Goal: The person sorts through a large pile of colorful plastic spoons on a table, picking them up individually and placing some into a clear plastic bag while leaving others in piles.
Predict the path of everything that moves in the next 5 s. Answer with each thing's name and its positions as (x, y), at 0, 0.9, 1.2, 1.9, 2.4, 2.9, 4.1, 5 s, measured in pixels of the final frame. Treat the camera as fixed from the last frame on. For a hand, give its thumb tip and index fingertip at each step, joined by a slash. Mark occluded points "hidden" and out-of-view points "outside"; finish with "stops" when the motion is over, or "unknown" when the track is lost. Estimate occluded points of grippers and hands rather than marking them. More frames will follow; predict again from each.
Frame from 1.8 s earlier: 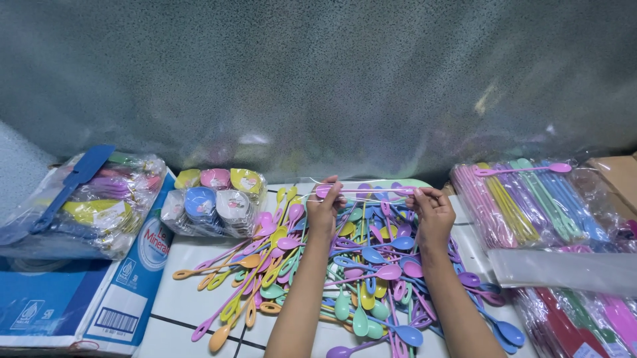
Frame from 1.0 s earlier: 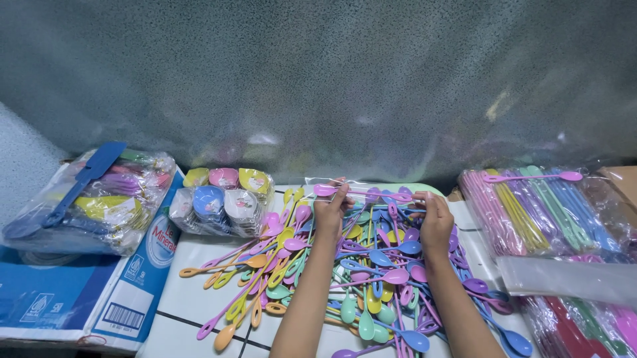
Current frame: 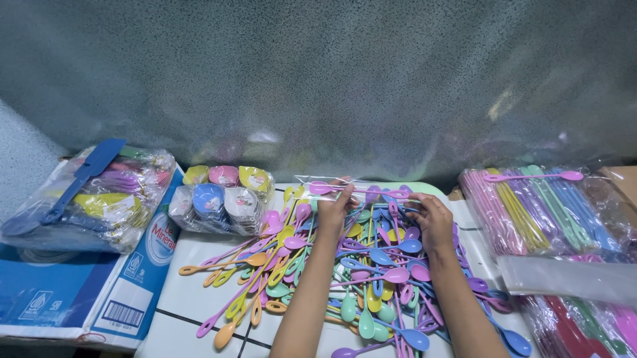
pink long-handled spoon: (358, 191) (349, 189) (348, 188) (343, 176) (339, 172) (386, 201) (531, 177) (536, 176)
clear plastic sleeve: (354, 190) (351, 189) (349, 188) (344, 175) (338, 168) (387, 197) (535, 175) (538, 174)
left hand: (351, 185)/(347, 178) (350, 186)/(348, 182) (345, 183)/(347, 181) (352, 186)/(352, 179) (345, 184)/(348, 169) (383, 214)/(381, 195) (372, 200)/(374, 190) (360, 187)/(364, 183)
right hand: (422, 196)/(413, 194) (408, 197)/(401, 193) (404, 199)/(412, 210) (389, 215)/(391, 202) (403, 197)/(393, 202) (391, 204)/(389, 199) (505, 173)/(557, 159) (452, 319)/(437, 295)

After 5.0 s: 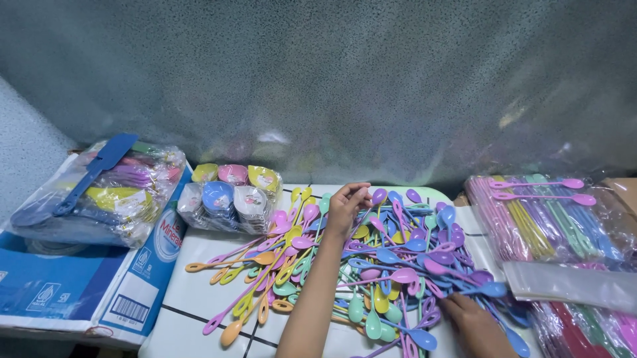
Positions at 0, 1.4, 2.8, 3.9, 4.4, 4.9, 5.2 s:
pink long-handled spoon: hidden hidden (411, 211) (408, 195) (402, 205) (387, 203) (387, 201)
left hand: (366, 190)/(369, 186) (388, 257)/(381, 246) (383, 202)/(378, 195) (370, 198)/(370, 193) (363, 195)/(365, 193) (331, 195)/(338, 196) (355, 196)/(344, 191)
right hand: (453, 323)/(438, 299) (423, 325)/(437, 286) (402, 210)/(393, 207) (399, 203)/(401, 217) (412, 203)/(420, 205) (429, 206)/(434, 204) (438, 209)/(438, 206)

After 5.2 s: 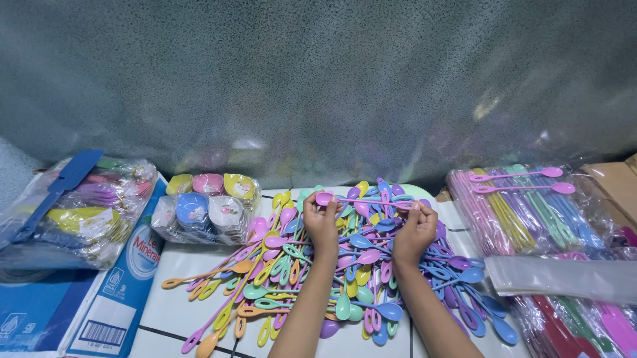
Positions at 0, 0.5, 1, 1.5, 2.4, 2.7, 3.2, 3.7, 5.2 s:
left hand: (334, 198)/(324, 194) (310, 197)/(322, 194) (319, 201)/(321, 193) (327, 206)/(330, 197) (316, 204)/(321, 192) (366, 204)/(303, 189) (341, 195)/(317, 192) (310, 199)/(318, 198) (334, 198)/(319, 192)
right hand: (418, 206)/(418, 204) (412, 206)/(416, 200) (418, 207)/(421, 200) (388, 201)/(433, 198) (427, 209)/(424, 208) (416, 206)/(413, 206) (421, 207)/(418, 205) (422, 206)/(420, 206) (415, 204)/(415, 202)

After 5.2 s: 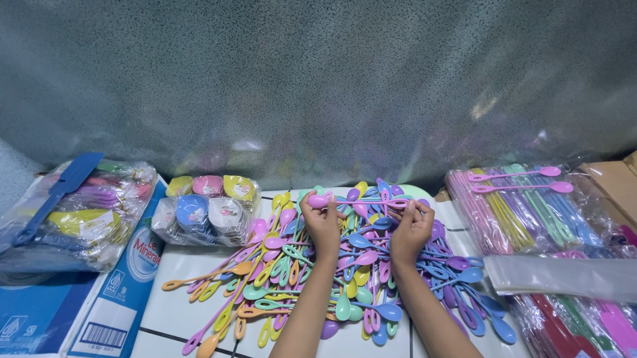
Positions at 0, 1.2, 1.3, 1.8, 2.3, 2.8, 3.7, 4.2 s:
right hand: (414, 204)/(414, 202) (383, 203)/(417, 203) (387, 202)/(414, 203) (411, 204)/(412, 204) (391, 200)/(417, 200) (407, 203)/(408, 201) (406, 204)/(410, 199) (396, 201)/(417, 195)

